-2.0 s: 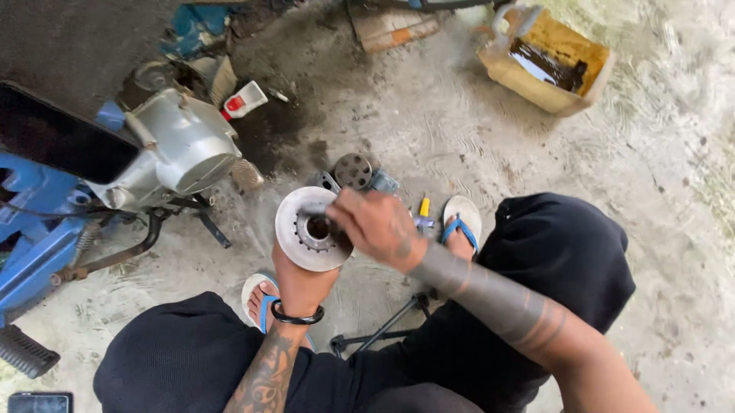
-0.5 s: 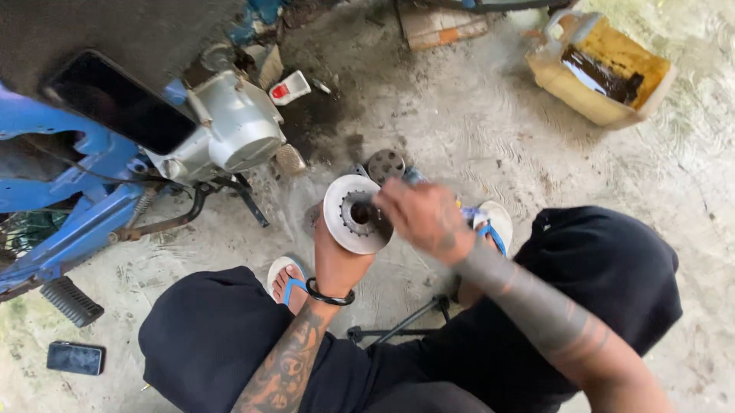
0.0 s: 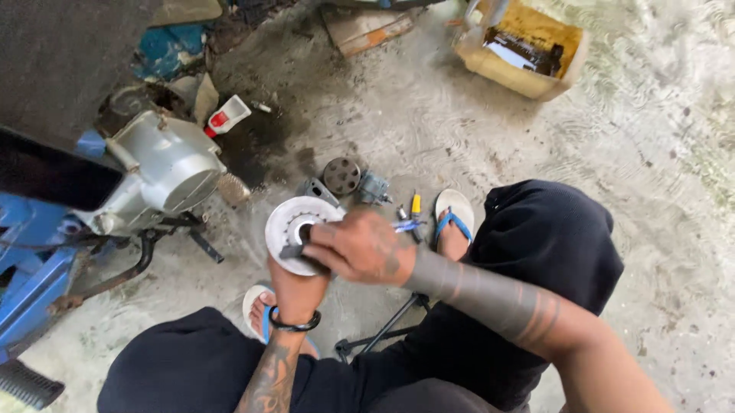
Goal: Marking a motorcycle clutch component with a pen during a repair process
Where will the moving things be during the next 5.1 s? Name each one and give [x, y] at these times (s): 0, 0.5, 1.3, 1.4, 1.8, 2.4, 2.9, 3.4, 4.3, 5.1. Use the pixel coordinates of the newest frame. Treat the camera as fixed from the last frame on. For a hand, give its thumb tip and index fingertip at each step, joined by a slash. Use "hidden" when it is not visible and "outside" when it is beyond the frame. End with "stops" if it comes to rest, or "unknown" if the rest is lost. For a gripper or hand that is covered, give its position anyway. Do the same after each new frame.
round silver clutch hub: [303, 235] [309, 231] [311, 238] [320, 241] [322, 244] [324, 245] [326, 245] [321, 246] [324, 245] [318, 246]
small dark piece of sandpaper: [293, 251] [309, 200] [300, 263] [327, 219] [323, 243] [323, 228] [323, 216] [320, 244] [318, 227] [315, 245]
blue pen: [405, 226] [419, 198] [402, 221] [419, 203] [416, 211] [415, 214] [430, 207] [418, 221] [425, 212] [413, 229]
left hand: [322, 238]/[306, 220] [327, 239]/[300, 213] [333, 246]/[319, 225] [336, 247]/[323, 226] [344, 250]/[333, 229] [347, 254]/[339, 233] [346, 254]/[339, 233] [347, 257]/[343, 237] [349, 259]/[349, 238] [346, 261]/[347, 241]
right hand: [307, 242]/[328, 242] [317, 203]/[331, 206] [311, 249]/[334, 244] [323, 222]/[342, 219] [318, 238]/[342, 236] [317, 245]/[339, 242] [329, 225]/[349, 225] [325, 235]/[342, 234] [325, 230]/[342, 229] [319, 239]/[339, 238]

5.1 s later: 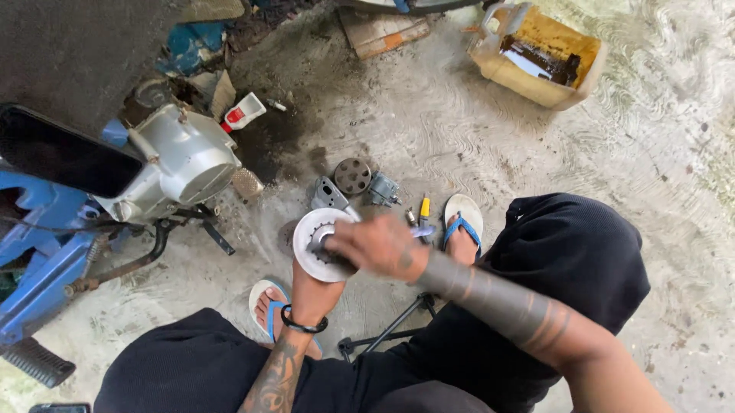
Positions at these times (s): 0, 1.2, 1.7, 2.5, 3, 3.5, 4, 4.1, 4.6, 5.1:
small dark piece of sandpaper: [324, 243] [326, 244] [323, 248] [319, 255] [312, 257] [318, 246] [320, 235] [316, 247] [331, 213] [318, 216]
left hand: [353, 260]/[355, 241] [336, 255]/[324, 226] [334, 257]/[326, 236] [347, 252]/[338, 230] [353, 256]/[345, 230] [358, 262]/[348, 231] [358, 264]/[348, 229] [357, 257]/[345, 223] [340, 249]/[316, 214] [337, 253]/[310, 213]
right hand: [328, 237]/[347, 237] [323, 235]/[346, 234] [323, 229]/[346, 228] [321, 248]/[345, 249] [317, 253]/[343, 249] [320, 251]/[341, 246] [320, 243]/[344, 239] [319, 245]/[340, 241] [338, 218]/[352, 225] [321, 220]/[343, 225]

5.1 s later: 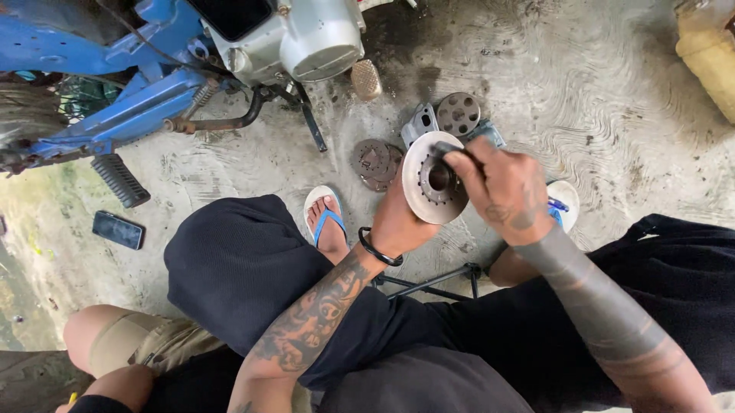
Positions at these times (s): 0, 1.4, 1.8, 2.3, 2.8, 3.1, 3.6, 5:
round silver clutch hub: [436, 178] [450, 179] [451, 180] [449, 178] [450, 186] [442, 186] [437, 189] [439, 196]
small dark piece of sandpaper: [443, 150] [448, 165] [457, 165] [449, 177] [460, 157] [450, 177] [445, 176] [429, 201]
left hand: [445, 198]/[437, 143] [453, 204]/[445, 158] [461, 202]/[447, 159] [455, 207]/[448, 153] [459, 211]/[446, 157] [462, 203]/[453, 149] [475, 231]/[486, 182] [445, 223]/[457, 199]
right hand: [446, 156]/[465, 172] [453, 170]/[473, 173] [464, 161]/[479, 167] [460, 177]/[470, 181] [461, 169]/[477, 178] [448, 172]/[466, 181] [447, 182]/[469, 194] [429, 203]/[460, 207]

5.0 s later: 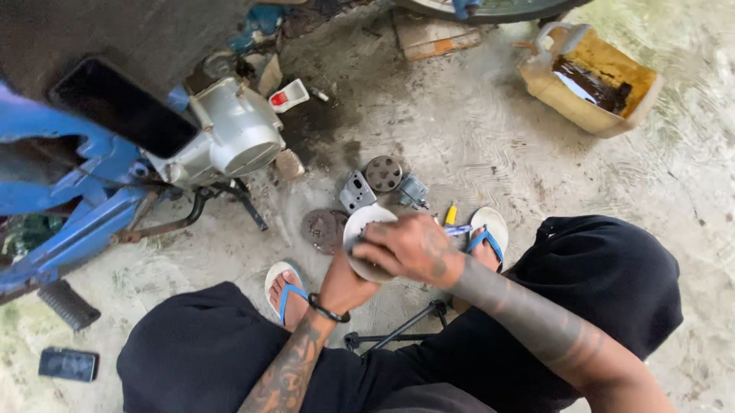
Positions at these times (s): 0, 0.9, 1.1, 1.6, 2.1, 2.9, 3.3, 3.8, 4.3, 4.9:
round silver clutch hub: [371, 242] [367, 237] [356, 240] [371, 249] [379, 253] [350, 241] [352, 242] [377, 251] [362, 242] [374, 236]
small dark piece of sandpaper: [356, 247] [356, 259] [373, 213] [370, 219] [368, 224] [379, 207] [381, 222] [374, 237] [367, 251] [366, 235]
blue pen: [456, 229] [455, 227] [485, 206] [479, 215] [477, 220] [496, 205] [496, 207] [473, 216] [475, 214] [467, 218]
left hand: [382, 264]/[386, 241] [374, 267]/[376, 242] [368, 269]/[370, 225] [384, 269]/[392, 240] [386, 272]/[395, 244] [369, 272]/[374, 246] [370, 268]/[373, 242] [378, 266]/[379, 242] [373, 259]/[369, 236] [387, 251]/[381, 228]
right hand: [356, 249]/[384, 246] [356, 259]/[382, 258] [374, 222]/[398, 223] [369, 226]/[392, 224] [369, 229]/[387, 229] [378, 217]/[401, 218] [378, 224]/[403, 223] [364, 239]/[390, 240] [372, 249]/[395, 246] [369, 236]/[392, 238]

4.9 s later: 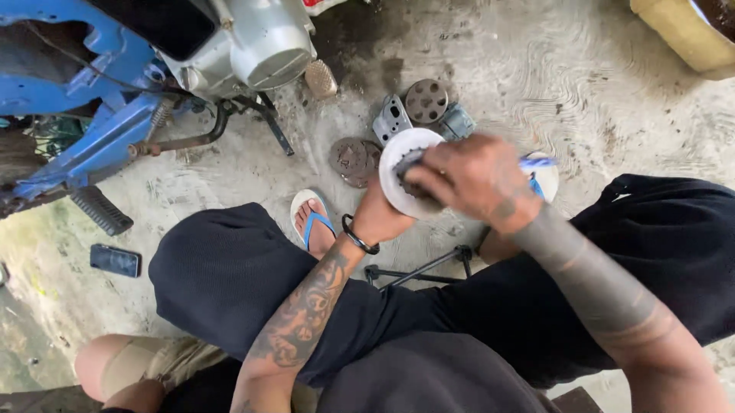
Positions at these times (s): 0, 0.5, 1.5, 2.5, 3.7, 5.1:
round silver clutch hub: [413, 172] [403, 162] [413, 184] [394, 180] [413, 192] [409, 182]
small dark piece of sandpaper: [405, 171] [420, 171] [406, 183] [427, 155] [413, 157] [427, 172]
blue pen: [535, 163] [557, 152] [533, 168] [577, 153] [563, 154] [578, 154]
left hand: [426, 190]/[422, 164] [422, 186]/[418, 156] [418, 207]/[429, 162] [418, 219]/[429, 182] [428, 234]/[441, 179] [434, 212]/[436, 190]
right hand: [410, 172]/[436, 177] [418, 171]/[451, 183] [405, 184]/[446, 192] [425, 160]/[456, 163] [415, 168]/[445, 172] [421, 177]/[456, 189]

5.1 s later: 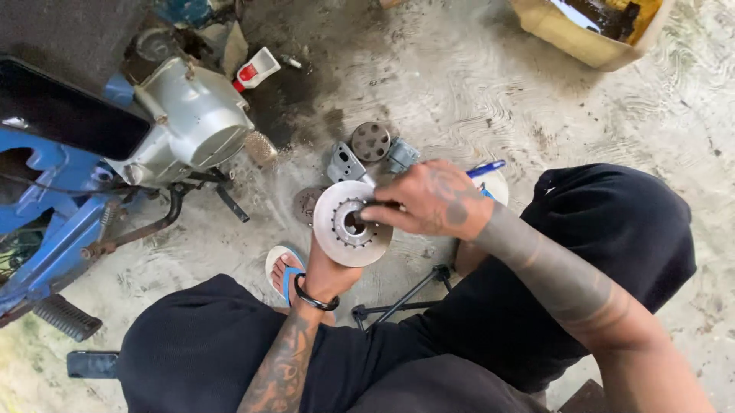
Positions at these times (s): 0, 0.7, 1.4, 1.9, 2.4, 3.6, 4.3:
small dark piece of sandpaper: [363, 211] [348, 197] [338, 216] [348, 196] [342, 193] [343, 195] [341, 201]
blue pen: [485, 169] [473, 179] [456, 192] [471, 180] [459, 188] [462, 188] [456, 193]
left hand: [381, 246]/[377, 225] [373, 238]/[373, 223] [369, 236]/[369, 219] [381, 238]/[378, 220] [370, 234]/[364, 215] [369, 228]/[367, 208] [374, 222]/[371, 203]
right hand: [357, 217]/[394, 220] [344, 206]/[379, 208] [337, 216]/[373, 220] [338, 201]/[379, 209] [345, 193]/[384, 204] [343, 198]/[373, 201] [338, 206]/[371, 209]

